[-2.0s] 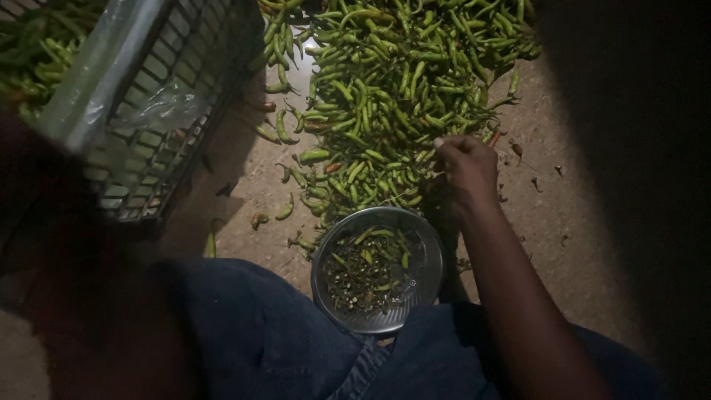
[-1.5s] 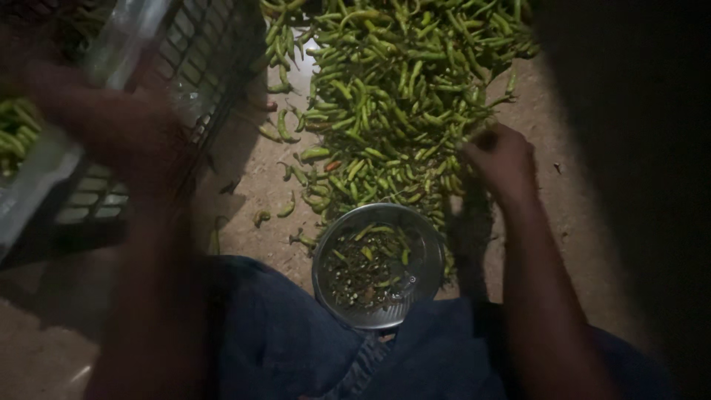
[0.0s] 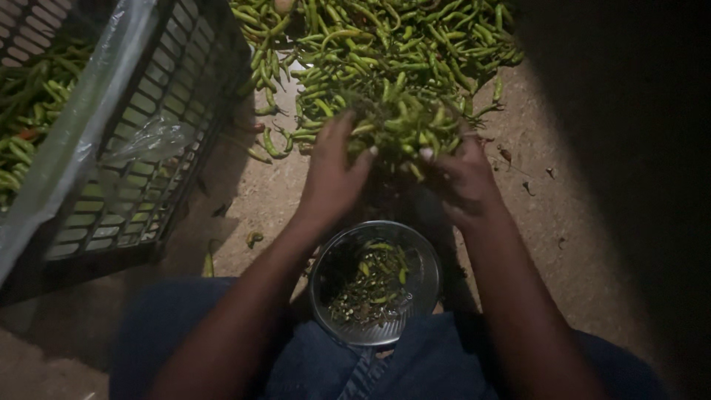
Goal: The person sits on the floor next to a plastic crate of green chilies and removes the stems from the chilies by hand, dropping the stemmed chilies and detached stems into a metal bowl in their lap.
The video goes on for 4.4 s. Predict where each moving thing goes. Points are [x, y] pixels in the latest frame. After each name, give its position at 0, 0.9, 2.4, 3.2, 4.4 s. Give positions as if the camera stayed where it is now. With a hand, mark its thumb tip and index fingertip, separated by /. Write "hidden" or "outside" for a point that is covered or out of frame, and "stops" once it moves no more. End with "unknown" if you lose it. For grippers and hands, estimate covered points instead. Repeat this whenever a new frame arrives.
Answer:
handful of green chilies: [404, 128] [396, 142] hidden hidden hidden
small bunch of green chilies: hidden hidden [337, 120] [362, 139] [337, 119]
left hand: [370, 152]/[353, 111] [357, 129]/[362, 124] [348, 121]/[342, 119] [371, 143]/[376, 136] [346, 119]/[347, 105]
right hand: [424, 150]/[438, 109] [437, 138]/[435, 123] [436, 160]/[428, 142] [414, 158]/[416, 147] [429, 158]/[436, 145]

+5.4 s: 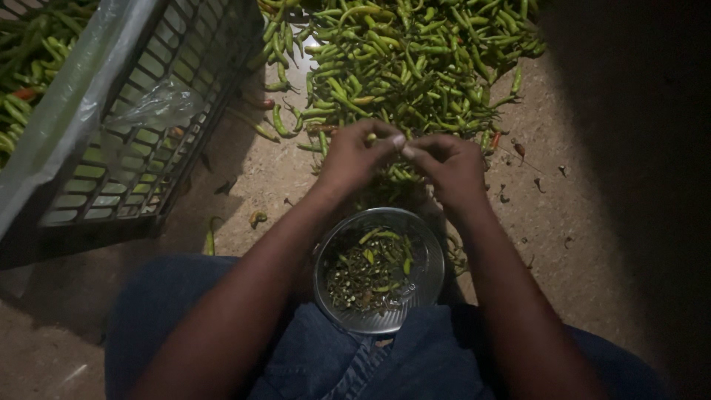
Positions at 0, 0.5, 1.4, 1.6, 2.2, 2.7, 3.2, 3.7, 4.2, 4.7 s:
small bunch of green chilies: [374, 138] [372, 135] [380, 149] [377, 146] [384, 154] [365, 130] [374, 136] [370, 132] [383, 146] [387, 159]
left hand: [400, 141]/[400, 136] [397, 131]/[390, 134] [401, 160]/[395, 150] [399, 152]/[395, 146] [403, 156]/[394, 152] [385, 129]/[381, 121] [396, 143]/[394, 134] [397, 133]/[402, 127] [407, 153]/[404, 143] [407, 166]/[396, 152]
right hand: [409, 152]/[410, 148] [436, 137]/[436, 142] [410, 154]/[415, 146] [421, 146]/[419, 137] [427, 153]/[436, 154] [416, 174]/[429, 164] [409, 154]/[412, 149] [404, 157]/[404, 149] [418, 145]/[415, 137] [417, 156]/[419, 157]

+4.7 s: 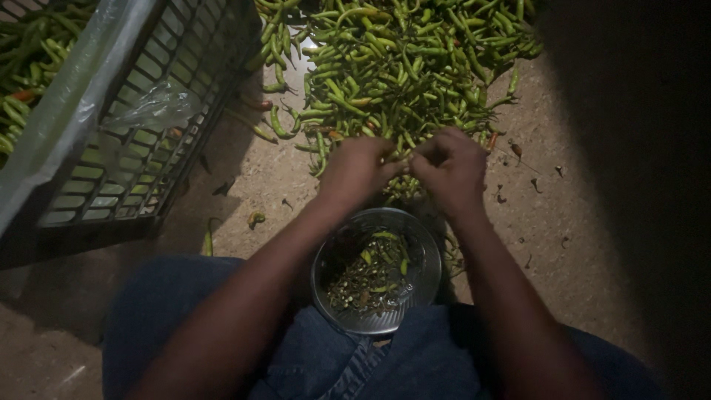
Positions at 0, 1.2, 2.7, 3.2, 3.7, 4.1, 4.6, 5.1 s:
small bunch of green chilies: [386, 160] [378, 144] [379, 134] [378, 133] [369, 129] [366, 130] [378, 142] [380, 142]
left hand: [406, 166]/[394, 152] [402, 152]/[402, 145] [402, 142]/[405, 117] [398, 143]/[403, 112] [389, 128]/[394, 112] [391, 132]/[385, 123] [404, 145]/[404, 137] [409, 150]/[406, 138]
right hand: [415, 157]/[417, 157] [419, 152]/[419, 139] [417, 157]/[419, 146] [429, 151]/[432, 147] [410, 179]/[426, 168] [408, 181]/[424, 167] [416, 148]/[409, 146] [408, 156]/[404, 154]

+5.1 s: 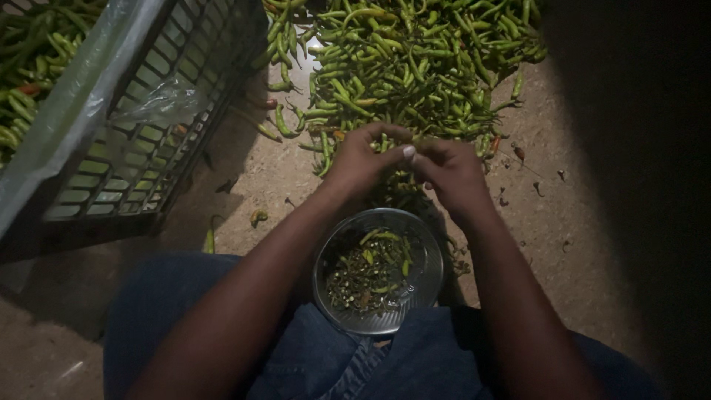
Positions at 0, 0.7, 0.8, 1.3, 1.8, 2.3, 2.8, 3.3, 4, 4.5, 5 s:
small bunch of green chilies: [382, 143] [391, 155] [392, 156] [389, 159] [385, 146] [380, 144] [377, 143] [379, 149] [387, 155] [389, 161] [386, 163]
green chili: hidden hidden hidden hidden hidden hidden [418, 147] [411, 151] [413, 183] [408, 190] hidden
left hand: [411, 151]/[408, 139] [416, 156]/[417, 165] [415, 158]/[417, 169] [413, 157]/[410, 173] [402, 145]/[404, 140] [399, 144]/[401, 141] [399, 142]/[401, 141] [404, 151]/[406, 148] [411, 156]/[407, 166] [417, 164]/[413, 179] [398, 136]/[394, 149]
right hand: [410, 157]/[406, 155] [424, 155]/[420, 149] [423, 154]/[423, 150] [442, 146]/[447, 149] [415, 185]/[426, 181] [415, 159]/[420, 153] [409, 162]/[417, 170] [398, 174]/[415, 169] [422, 150]/[418, 148] [428, 157]/[430, 153] [470, 130]/[473, 132]

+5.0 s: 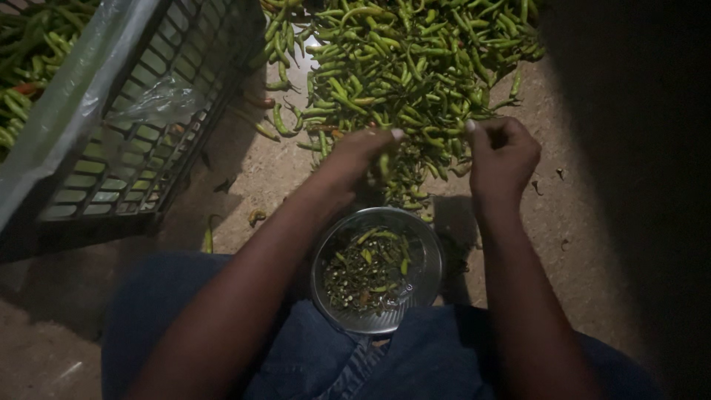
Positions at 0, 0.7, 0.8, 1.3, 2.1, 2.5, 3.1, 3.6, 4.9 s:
small bunch of green chilies: [384, 162] [384, 172] [383, 167] [381, 164] [365, 147] [363, 150] [364, 157] hidden hidden
handful of green chilies: hidden hidden hidden hidden hidden [408, 154] [408, 154] [397, 141] [410, 142]
left hand: [397, 135]/[393, 148] [404, 146]/[405, 149] [404, 145]/[405, 147] [407, 152]/[406, 148] [368, 125]/[369, 123] [369, 126]/[370, 119] [374, 126]/[372, 120] [362, 146]/[358, 128] [398, 150]/[395, 131]
right hand: [468, 128]/[472, 131] [416, 162]/[422, 156] [414, 164]/[417, 156] [424, 150]/[423, 148] [491, 124]/[488, 129] [448, 158]/[467, 121] [442, 149]/[482, 125] [413, 157]/[443, 110] [435, 140]/[438, 115]

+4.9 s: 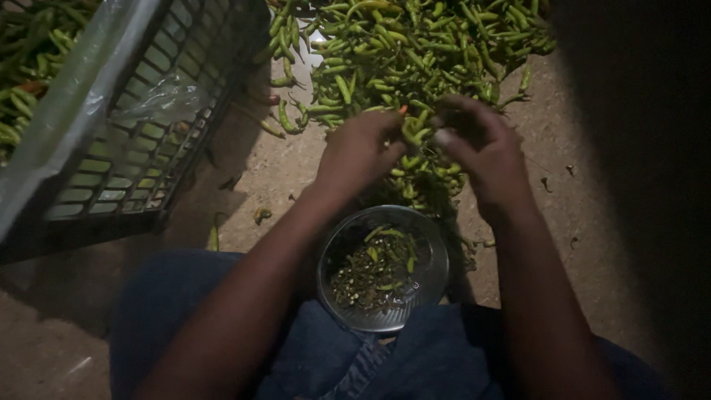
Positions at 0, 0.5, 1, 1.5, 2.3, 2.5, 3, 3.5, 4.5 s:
small bunch of green chilies: hidden hidden hidden hidden [376, 146] [370, 141] [377, 167] [375, 144] [377, 145]
handful of green chilies: [417, 139] [422, 158] hidden hidden hidden hidden hidden hidden hidden
left hand: [404, 147]/[400, 127] [393, 153]/[398, 95] [421, 160]/[414, 151] [420, 156]/[414, 140] [392, 111]/[397, 114] [379, 101]/[393, 104] [396, 138]/[392, 136] [391, 140]/[387, 133] [390, 147]/[386, 140]
right hand: [442, 136]/[444, 111] [448, 137]/[448, 131] [439, 145]/[442, 144] [434, 145]/[431, 141] [453, 135]/[457, 134] [423, 166]/[426, 149] [417, 162]/[427, 145] [393, 175]/[404, 142] [399, 178]/[407, 165]

